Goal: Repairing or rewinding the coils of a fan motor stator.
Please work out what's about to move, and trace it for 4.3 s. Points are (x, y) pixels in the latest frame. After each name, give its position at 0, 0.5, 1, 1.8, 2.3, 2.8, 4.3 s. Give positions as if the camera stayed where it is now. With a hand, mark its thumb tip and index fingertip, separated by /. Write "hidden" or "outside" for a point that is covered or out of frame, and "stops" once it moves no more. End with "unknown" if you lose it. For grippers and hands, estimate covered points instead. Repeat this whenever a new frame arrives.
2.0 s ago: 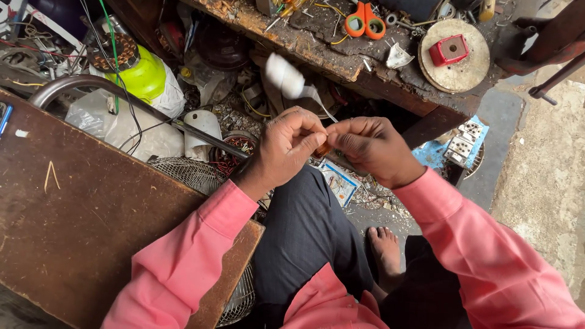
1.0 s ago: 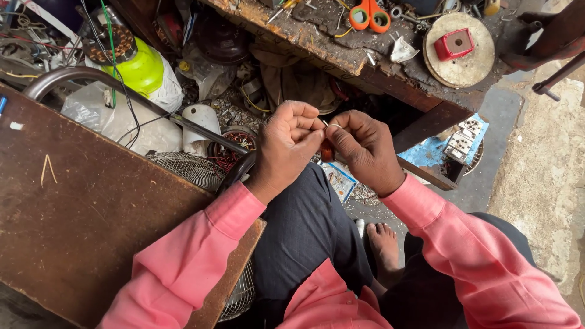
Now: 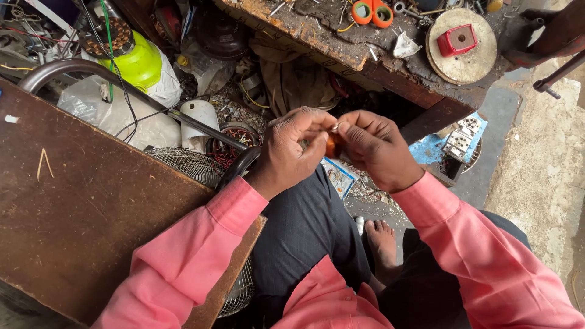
small copper wire coil: (333, 145) (318, 142) (317, 159) (316, 180) (329, 166) (328, 166) (370, 189)
orange-handled scissors: (372, 11) (372, 11) (372, 11) (372, 11) (406, 19) (449, 29) (383, 238)
left hand: (323, 133)/(330, 120) (311, 118)/(311, 121) (332, 148)/(334, 128) (322, 168)/(322, 166) (329, 149)/(330, 149) (327, 145)/(328, 150) (363, 183)/(361, 179)
right hand: (346, 126)/(338, 131) (329, 151)/(324, 153) (337, 140)/(335, 153) (362, 5)/outside unknown

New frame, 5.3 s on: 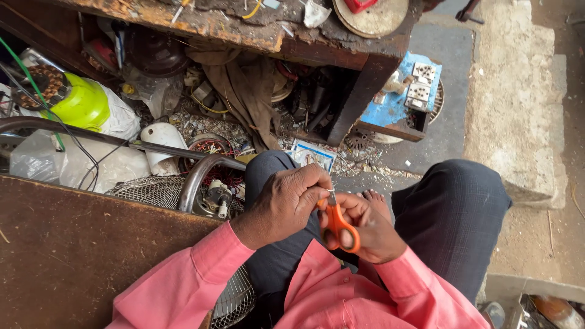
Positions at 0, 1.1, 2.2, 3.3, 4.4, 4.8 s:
small copper wire coil: hidden (301, 191) (331, 212) hidden (347, 191) (347, 197)
orange-handled scissors: (337, 218) (303, 254) stops
left hand: (324, 187)/(321, 188) (291, 183)/(304, 156) (316, 212)/(324, 175) unknown
right hand: (345, 237)/(323, 205) (312, 229)/(325, 213) (360, 226)/(354, 194) (355, 205)/(354, 197) (373, 191)/(358, 195) (374, 193)/(359, 199)

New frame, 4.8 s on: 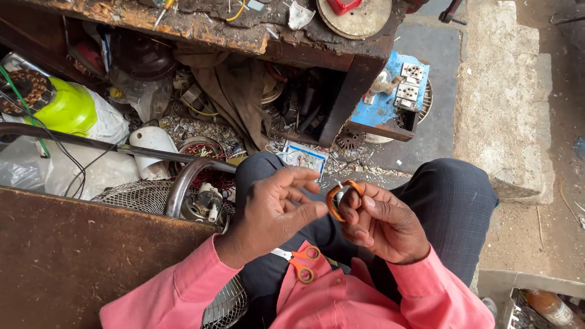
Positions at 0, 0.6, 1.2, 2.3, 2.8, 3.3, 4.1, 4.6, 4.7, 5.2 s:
small copper wire coil: (345, 201) (345, 201) (325, 221) (338, 216) (339, 238) (340, 210) (335, 220) (338, 213) (339, 212) (316, 185)
left hand: (321, 210)/(319, 178) (311, 203)/(309, 203) (312, 184)/(308, 155) (320, 232)/(316, 220) (322, 241)/(314, 232) (314, 218)/(317, 196) (325, 221)/(331, 194) (323, 217)/(330, 193) (323, 219)/(329, 194) (304, 196)/(307, 175)
right hand: (372, 197)/(357, 204) (365, 208)/(356, 205) (336, 228)/(329, 227) (342, 256)/(343, 214) (352, 242)/(350, 223) (351, 240)/(356, 198) (355, 214)/(338, 206) (348, 216)/(343, 207) (347, 214)/(344, 206) (367, 217)/(358, 194)

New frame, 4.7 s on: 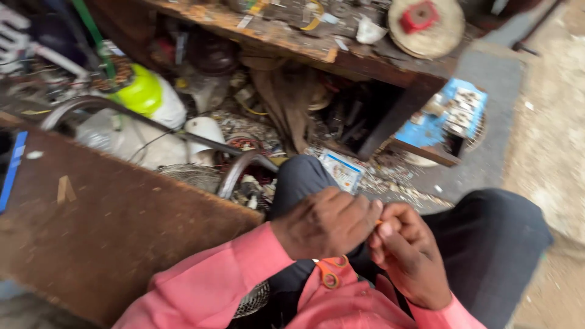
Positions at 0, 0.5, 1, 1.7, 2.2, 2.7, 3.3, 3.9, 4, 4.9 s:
small copper wire coil: (378, 224) (358, 196) (312, 149) (309, 143) (333, 58) (357, 24) stops
square metal motor stator: (247, 5) (247, 5) (247, 5) (247, 5) (247, 5) outside outside (481, 147) (577, 207) (522, 263)
left hand: (364, 227)/(375, 203) (347, 202)/(353, 183) (306, 141)/(309, 135) (299, 138)/(305, 132) (313, 47)/(306, 58) outside outside (409, 99)/(406, 85) (460, 160)/(455, 148) (421, 242)/(421, 228)
right hand: (385, 228)/(382, 220) (406, 234)/(399, 210) (379, 223)/(378, 214) (376, 224)/(376, 212) (401, 219)/(397, 190) (403, 223)/(403, 190) (401, 228)/(398, 199) (452, 200)/(436, 173) (469, 201)/(447, 172) (463, 253)/(447, 223)

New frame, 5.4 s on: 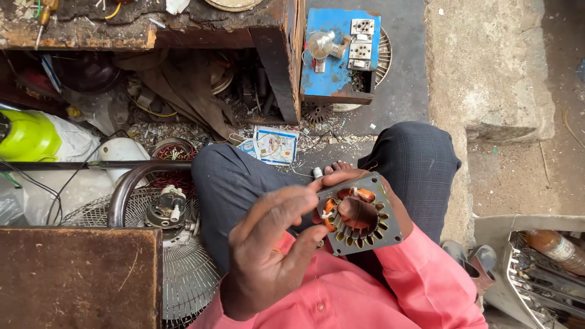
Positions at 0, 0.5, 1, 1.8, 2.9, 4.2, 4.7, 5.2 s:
square metal motor stator: (357, 215) (349, 209) (348, 208) (342, 211) (334, 216) (335, 199) (336, 197) (328, 196)
left hand: (326, 228)/(312, 201) (306, 207)/(294, 169) (297, 222)/(292, 196) (300, 208)/(288, 162) (306, 232)/(309, 215) (330, 225)/(297, 191) (332, 227)/(291, 188) (325, 223)/(300, 173)
right hand: (343, 206)/(329, 182) (335, 202)/(323, 178) (334, 200)/(320, 178) (328, 207)/(316, 184) (326, 215)/(315, 184) (337, 199)/(337, 161) (343, 196)/(341, 159) (339, 196)/(335, 160)

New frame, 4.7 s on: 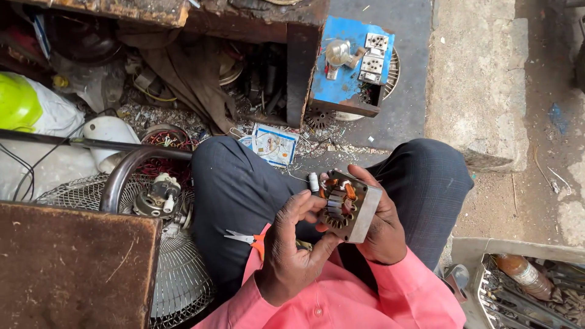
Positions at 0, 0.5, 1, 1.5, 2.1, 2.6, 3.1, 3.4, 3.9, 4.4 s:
square metal motor stator: (348, 207) (341, 205) (312, 210) (314, 221) (310, 221) stops
left hand: (341, 236)/(306, 193) (335, 232)/(319, 179) (323, 248)/(311, 171) (320, 254)/(315, 185) (319, 262)/(314, 190) (314, 260)/(307, 187) (321, 259)/(313, 192) stops
right hand: (351, 206)/(352, 168) (347, 205)/(346, 169) (340, 212)/(336, 177) (327, 232)/(327, 217) (327, 234)/(326, 226) (322, 233)/(322, 221) (323, 232)/(328, 226) (321, 230)/(326, 222) (320, 232)/(322, 224) (324, 232)/(321, 220)

